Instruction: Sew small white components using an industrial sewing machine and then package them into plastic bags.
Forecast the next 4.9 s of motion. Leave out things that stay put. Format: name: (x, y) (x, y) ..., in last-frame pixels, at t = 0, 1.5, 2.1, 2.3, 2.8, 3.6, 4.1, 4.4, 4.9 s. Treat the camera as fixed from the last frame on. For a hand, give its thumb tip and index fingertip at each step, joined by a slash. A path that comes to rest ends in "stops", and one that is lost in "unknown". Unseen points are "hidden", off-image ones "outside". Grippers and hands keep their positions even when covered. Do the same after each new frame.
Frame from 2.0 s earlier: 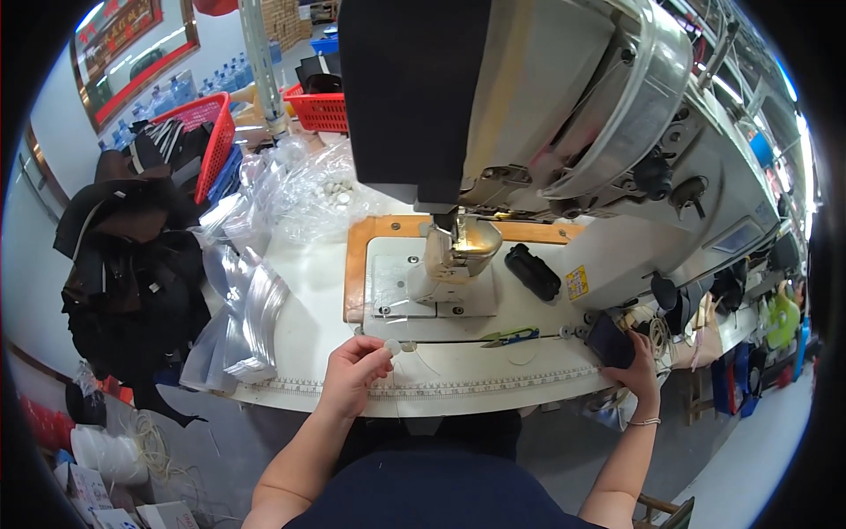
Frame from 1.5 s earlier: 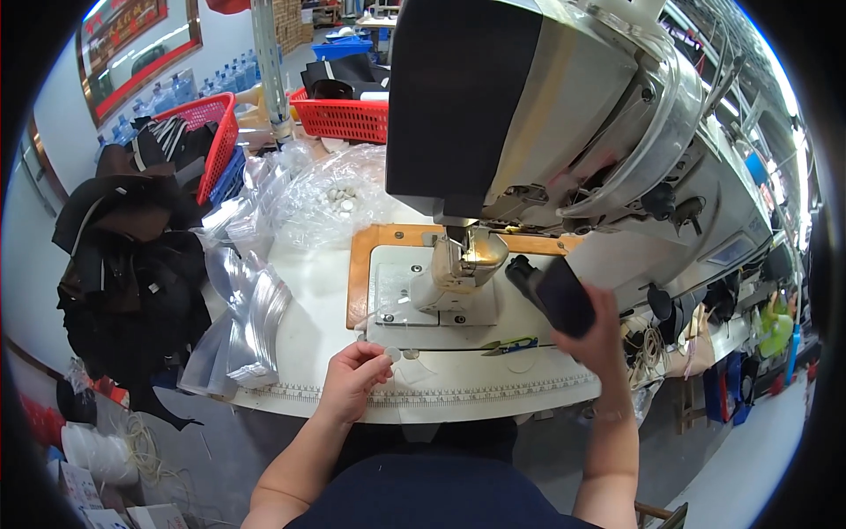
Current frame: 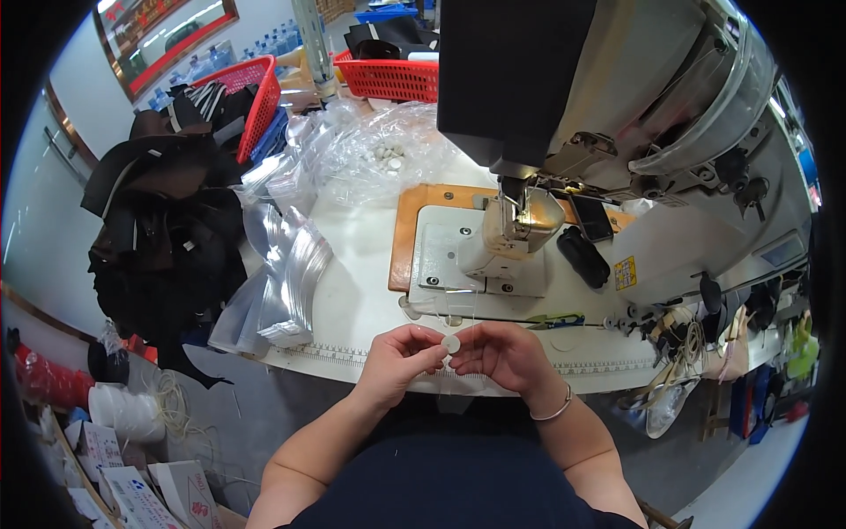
small white disc in clear plastic strip: (451, 344) (453, 354) (455, 355) (456, 355) (457, 355) (461, 353) (440, 303) (489, 210) (501, 214)
right hand: (477, 336)/(458, 333) (465, 351)/(460, 352) (467, 352)/(461, 353) (467, 354)/(461, 353) (470, 352)/(462, 352) (468, 351)/(468, 350) (461, 308)/(453, 302) (529, 303)/(519, 297) (567, 257)/(569, 246)

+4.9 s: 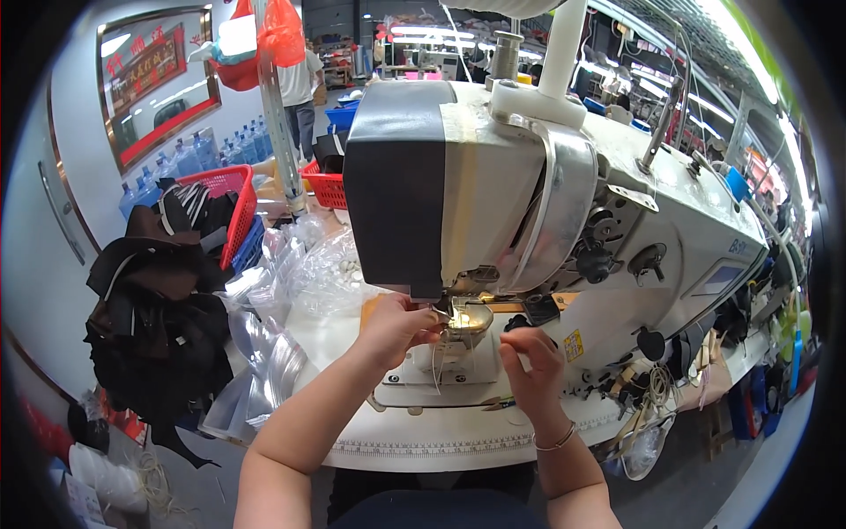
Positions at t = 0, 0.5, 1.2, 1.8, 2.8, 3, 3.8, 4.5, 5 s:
small white disc in clear plastic strip: (443, 319) (446, 319) (440, 320) (410, 311) (405, 307) (404, 307) (403, 306) (408, 307) (411, 307)
left hand: (438, 315)/(440, 309) (438, 316)/(441, 305) (425, 318)/(430, 300) (404, 309)/(409, 297) (397, 311)/(397, 295) stops
right hand: (503, 347)/(504, 337) (471, 333)/(470, 311) (490, 349)/(497, 319) (723, 300)/(736, 273) (693, 321)/(707, 294) (695, 320)/(707, 292) (696, 319)/(709, 292) stops

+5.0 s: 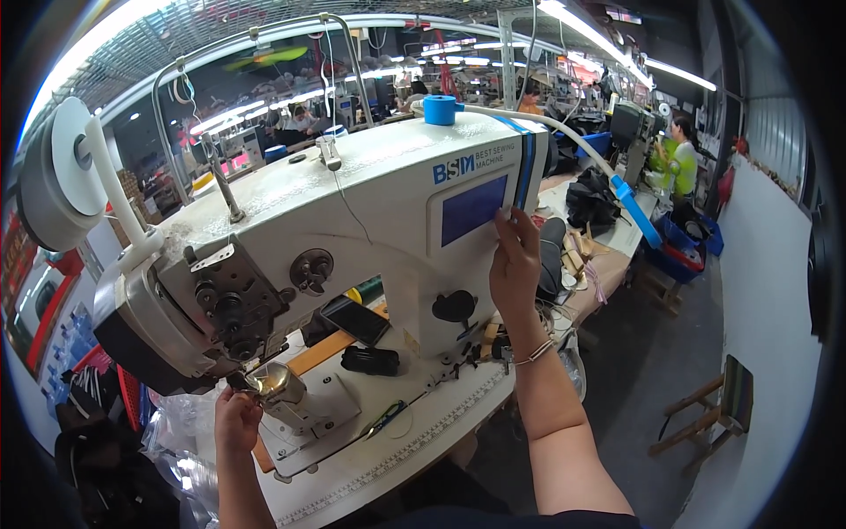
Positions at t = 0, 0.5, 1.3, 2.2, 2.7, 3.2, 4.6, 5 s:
small white disc in clear plastic strip: (252, 391) (255, 394) hidden (254, 393) (255, 392) (255, 391) (270, 389) (273, 390)
right hand: (506, 242)/(500, 212) (508, 243)/(500, 212) (511, 240)/(502, 213) (501, 247)/(495, 217) (500, 248)/(492, 218) (504, 244)/(496, 216) (309, 393)/(313, 393) (297, 405)/(305, 412)

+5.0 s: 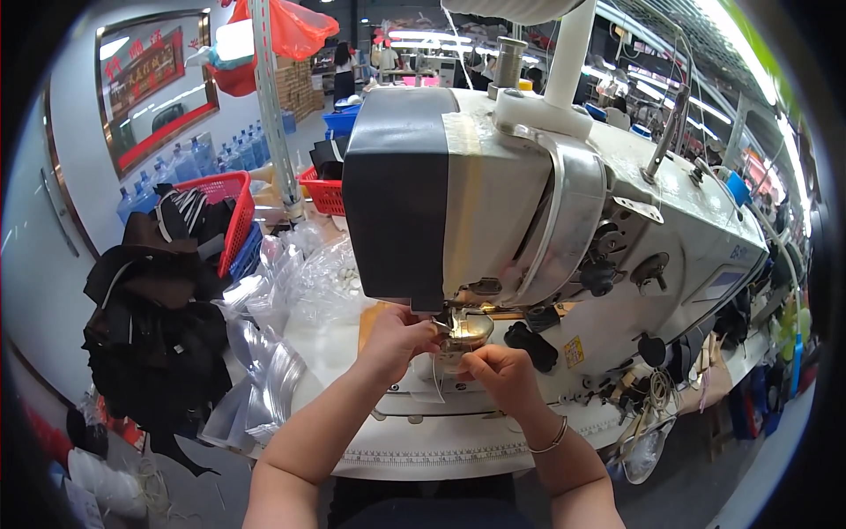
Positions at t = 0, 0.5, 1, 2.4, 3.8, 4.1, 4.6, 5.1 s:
right hand: (465, 359)/(462, 367) (470, 355)/(466, 368) (476, 347)/(473, 361) (483, 343)/(481, 357) (473, 362)/(468, 345) (476, 361)/(469, 339) (493, 342)/(478, 330) (472, 364)/(477, 346)

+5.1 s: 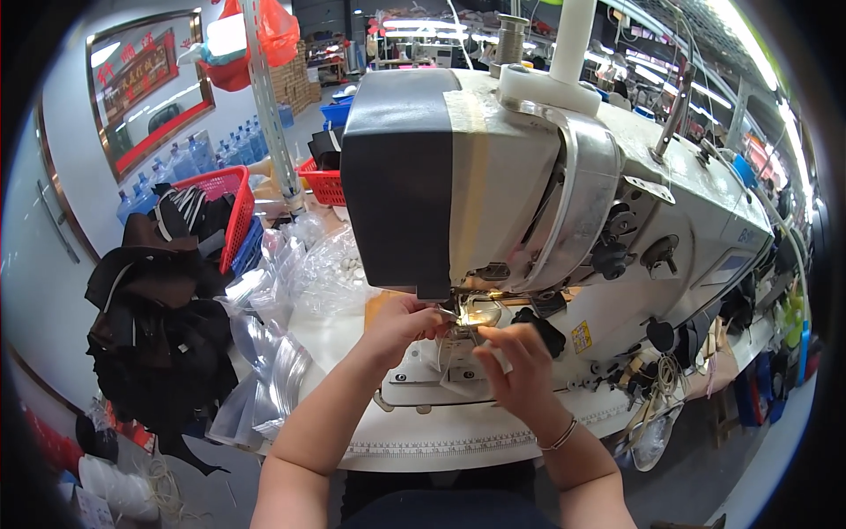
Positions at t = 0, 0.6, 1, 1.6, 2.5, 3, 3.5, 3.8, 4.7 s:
left hand: (439, 317)/(448, 317) (440, 315)/(444, 315) (439, 309)/(441, 313) (437, 311)/(443, 316) (426, 320)/(439, 320) (430, 324)/(442, 321) (435, 332)/(450, 320) (434, 340)/(451, 320) (444, 311)/(443, 314)
right hand: (480, 352)/(485, 334) (499, 338)/(486, 330) (505, 321)/(495, 313) (510, 308)/(514, 298) (487, 355)/(480, 342) (491, 349)/(485, 338) (506, 319)/(496, 317) (505, 312)/(493, 311) (500, 323)/(485, 313)

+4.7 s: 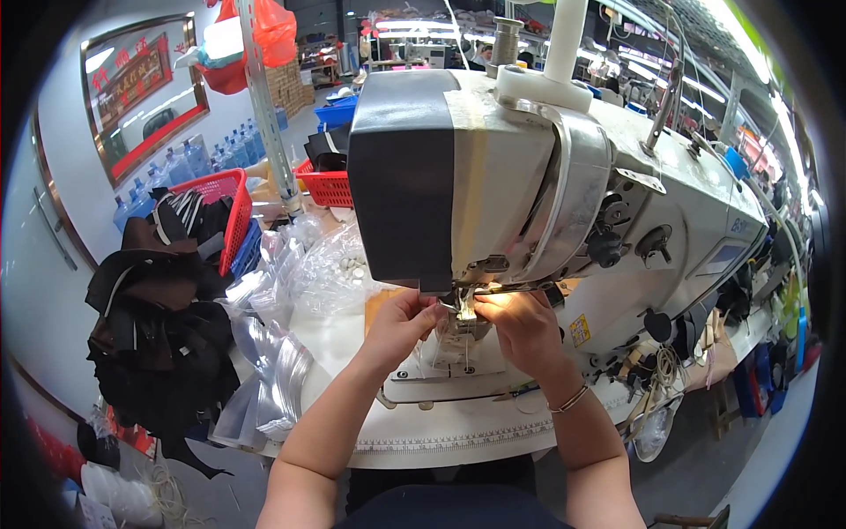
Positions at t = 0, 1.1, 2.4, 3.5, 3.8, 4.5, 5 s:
small white disc in clear plastic strip: (453, 311) (454, 318) (376, 284) (413, 393) (421, 396) (427, 401) (424, 390)
green-handled thread snips: (522, 390) (522, 390) (522, 390) (442, 396) (447, 394) (477, 398) (430, 448)
left hand: (443, 307)/(442, 310) (443, 320)/(445, 320) (376, 294)/(373, 292) (410, 398)/(413, 392) (417, 401)/(421, 394) (425, 406)/(426, 399) (422, 394)/(420, 385)
right hand: (500, 317)/(484, 307) (494, 333)/(487, 323) (532, 385)/(524, 375) (442, 405)/(446, 388) (445, 403)/(449, 386) (455, 398)/(466, 365) (429, 446)/(418, 436)

